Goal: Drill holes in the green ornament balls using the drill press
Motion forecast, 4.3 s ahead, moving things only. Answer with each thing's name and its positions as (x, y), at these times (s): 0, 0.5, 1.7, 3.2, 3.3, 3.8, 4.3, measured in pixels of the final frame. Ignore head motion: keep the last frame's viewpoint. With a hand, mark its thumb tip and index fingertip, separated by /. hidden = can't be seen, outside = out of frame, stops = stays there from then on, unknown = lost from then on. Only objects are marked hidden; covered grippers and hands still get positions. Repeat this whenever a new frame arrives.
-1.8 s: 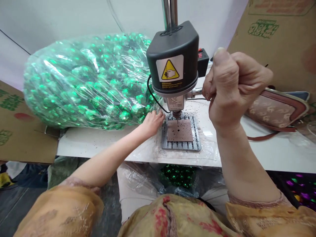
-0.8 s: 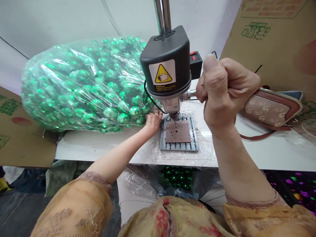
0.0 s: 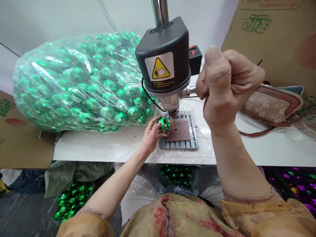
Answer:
green ornament ball: (164, 124) (168, 125) (176, 127) (176, 127) (176, 127) (184, 175) hidden
left hand: (161, 121)/(161, 116) (169, 123)/(161, 120) (181, 133)/(174, 121) (181, 133)/(174, 121) (181, 132)/(173, 122) (184, 180)/(184, 168) (159, 117)/(163, 116)
right hand: (212, 47)/(208, 91) (214, 47)/(210, 92) (208, 67)/(214, 104) unknown

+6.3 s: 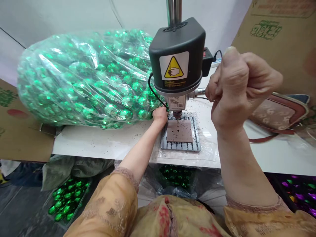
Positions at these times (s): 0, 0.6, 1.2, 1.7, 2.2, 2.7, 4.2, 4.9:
drill press feed lever: (202, 92) (213, 83) (215, 83) (213, 86) (212, 86) (208, 90) (204, 89) (204, 91)
green ornament ball: hidden hidden (169, 123) (173, 125) (179, 126) (179, 127) (184, 161) hidden
left hand: (165, 111)/(164, 111) (168, 115)/(161, 113) (171, 124)/(167, 117) (175, 127)/(172, 120) (183, 131)/(177, 121) (184, 132)/(177, 121) (190, 168)/(186, 153) (161, 118)/(165, 116)
right hand: (228, 52)/(223, 94) (221, 52)/(222, 93) (227, 49)/(224, 95) (229, 47)/(223, 95) (230, 47)/(222, 94) (221, 79)/(220, 112) (227, 49)/(222, 92) (225, 55)/(222, 97)

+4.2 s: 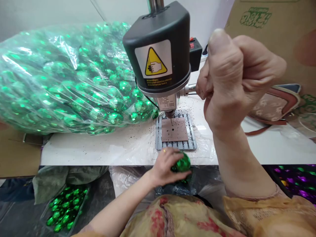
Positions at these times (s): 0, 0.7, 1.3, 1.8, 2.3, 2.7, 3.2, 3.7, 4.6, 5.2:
drill press feed lever: (194, 88) (194, 89) (197, 89) (196, 89) (197, 89) (196, 89) (195, 92) (196, 94) (195, 88) (195, 88)
green ornament ball: hidden hidden (159, 122) (161, 120) (171, 124) (173, 126) (174, 127) (173, 127) (180, 177) hidden
left hand: (188, 169)/(182, 154) (154, 118)/(159, 116) (161, 123)/(158, 115) (160, 119)/(156, 114) (171, 127)/(167, 118) (177, 132)/(171, 121) (178, 132)/(171, 122) (177, 132)/(171, 121) (186, 190)/(187, 176) (159, 114)/(161, 113)

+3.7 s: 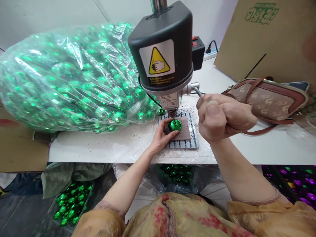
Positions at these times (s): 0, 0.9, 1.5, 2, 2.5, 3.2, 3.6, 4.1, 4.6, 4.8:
drill press feed lever: (198, 92) (197, 86) (197, 85) (196, 85) (198, 84) (199, 85) (202, 84) (201, 86) (205, 85) (205, 85)
green ornament ball: (175, 126) (182, 175) hidden hidden hidden hidden hidden hidden hidden hidden
green ornament ball: hidden hidden hidden hidden hidden hidden (160, 113) (167, 121) (173, 124) (175, 125)
left hand: (179, 131)/(173, 120) (187, 188)/(189, 174) (161, 112)/(163, 112) (162, 111)/(156, 109) (162, 111)/(158, 109) (163, 109)/(160, 108) (166, 114)/(156, 109) (167, 119)/(161, 116) (174, 126)/(169, 119) (179, 129)/(172, 120)

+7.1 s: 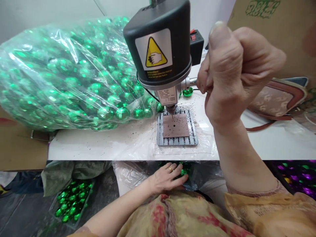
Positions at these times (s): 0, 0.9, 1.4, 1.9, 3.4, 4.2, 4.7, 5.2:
drill press feed lever: (195, 82) (195, 78) (198, 78) (196, 79) (199, 77) (196, 82) (196, 85) (198, 87)
green ornament ball: hidden hidden (159, 111) (163, 118) (174, 122) stops
left hand: (184, 186)/(187, 181) (157, 108)/(160, 105) (163, 113)/(161, 106) (164, 116)/(156, 112) (179, 127)/(170, 119) stops

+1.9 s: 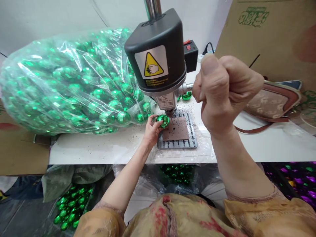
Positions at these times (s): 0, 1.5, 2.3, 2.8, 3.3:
drill press feed lever: (191, 87) (191, 86) (191, 89) (192, 92) (193, 93)
green ornament ball: (163, 121) (173, 125) stops
left hand: (163, 120)/(156, 116) (179, 130)/(170, 122) stops

